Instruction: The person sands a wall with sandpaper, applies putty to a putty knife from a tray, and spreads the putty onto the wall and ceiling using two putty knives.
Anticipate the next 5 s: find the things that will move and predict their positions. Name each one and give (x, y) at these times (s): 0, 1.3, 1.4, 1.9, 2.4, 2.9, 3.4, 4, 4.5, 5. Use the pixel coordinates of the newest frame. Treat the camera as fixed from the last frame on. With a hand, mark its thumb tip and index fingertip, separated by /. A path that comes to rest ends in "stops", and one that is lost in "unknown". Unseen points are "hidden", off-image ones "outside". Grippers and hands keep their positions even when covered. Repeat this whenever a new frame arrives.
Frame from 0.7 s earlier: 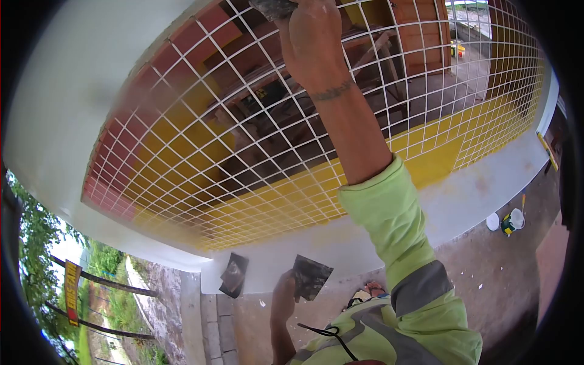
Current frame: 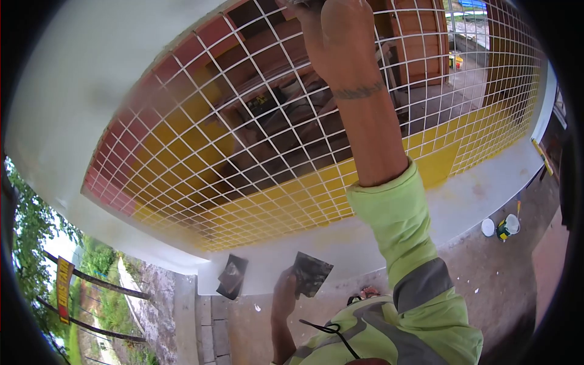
flat dark metal putty knife: (305, 4) (342, 203) (358, 201) (322, 217) (316, 62) (308, 13) outside outside outside outside
flat dark metal putty knife: (310, 275) (316, 256) (307, 247) (293, 224) (266, 257) (266, 258) (274, 279) (282, 282) (287, 276) (290, 277)
left hand: (294, 275)/(298, 268) (291, 257)/(286, 236) (284, 254)/(279, 235) (283, 236)/(282, 222) (250, 268)/(243, 254) (249, 265)/(243, 256) (256, 273)/(250, 263) (263, 283)/(265, 279) (271, 281)/(263, 268) (275, 284)/(267, 273)
right hand: outside (354, 212)/(343, 205) (362, 207)/(356, 199) (331, 210)/(322, 207) (334, 80)/(330, 66) (314, 17)/(305, 11) outside outside outside outside

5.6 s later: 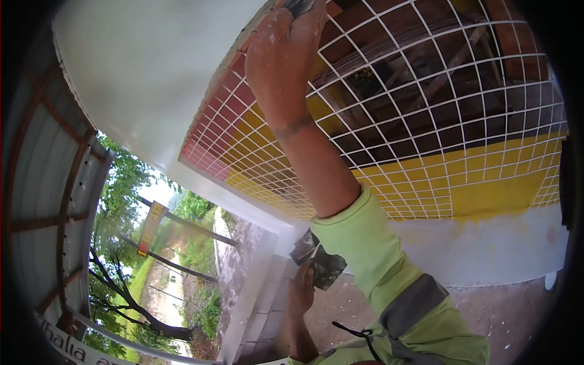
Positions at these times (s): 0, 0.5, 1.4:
flat dark metal putty knife: (300, 7) (307, 17) (304, 23)
left hand: (311, 270)/(311, 258) (316, 266)/(314, 255) (322, 262)/(323, 250)
right hand: (280, 9)/outside (304, 25)/outside (298, 35)/(297, 13)

